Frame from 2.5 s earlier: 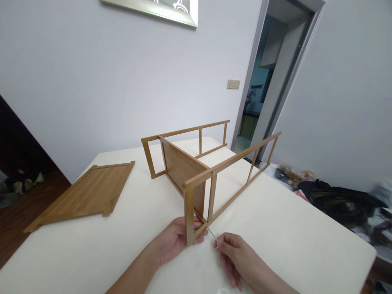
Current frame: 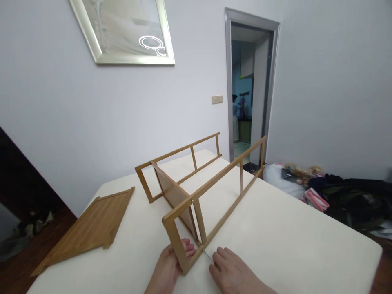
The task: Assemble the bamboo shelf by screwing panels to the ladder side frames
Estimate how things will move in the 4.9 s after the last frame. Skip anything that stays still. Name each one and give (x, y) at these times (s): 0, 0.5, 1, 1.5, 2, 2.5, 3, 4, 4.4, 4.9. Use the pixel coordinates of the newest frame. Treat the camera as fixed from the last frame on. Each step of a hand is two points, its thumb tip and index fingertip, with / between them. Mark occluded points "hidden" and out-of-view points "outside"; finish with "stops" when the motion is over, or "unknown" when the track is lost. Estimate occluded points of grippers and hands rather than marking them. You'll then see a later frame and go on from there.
small metal hex key: (208, 256) (207, 272) (249, 287) outside outside outside outside outside outside outside
left hand: (188, 240)/(188, 242) (181, 239)/(176, 268) (184, 267)/outside outside outside/(182, 263) (195, 268)/(193, 232) stops
right hand: (214, 267)/(216, 277) (217, 285)/outside outside outside outside outside outside outside outside outside

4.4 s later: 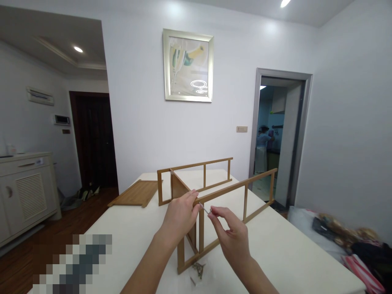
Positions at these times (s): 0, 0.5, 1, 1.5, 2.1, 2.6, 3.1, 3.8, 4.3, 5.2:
right hand: (212, 215)/(210, 210) (211, 214)/(211, 221) (209, 216)/(207, 212) (214, 221)/(206, 211) (211, 221)/(207, 212) (208, 216)/(207, 217) (210, 206)/(209, 221) (213, 213)/(211, 208) (213, 213)/(211, 212) (209, 213)/(210, 210)

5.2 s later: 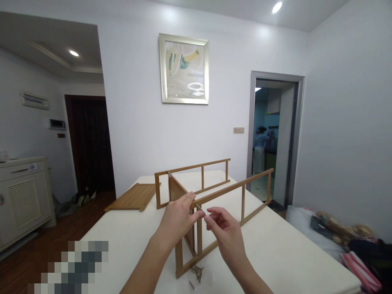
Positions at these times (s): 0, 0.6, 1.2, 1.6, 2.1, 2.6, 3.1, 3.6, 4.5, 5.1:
right hand: (205, 214)/(207, 211) (208, 219)/(203, 212) (210, 219)/(202, 211) (210, 219)/(202, 211) (207, 219)/(202, 212) (206, 217)/(202, 215) (206, 213)/(204, 218) (205, 210)/(204, 221) (206, 210)/(204, 209) (208, 215)/(204, 210)

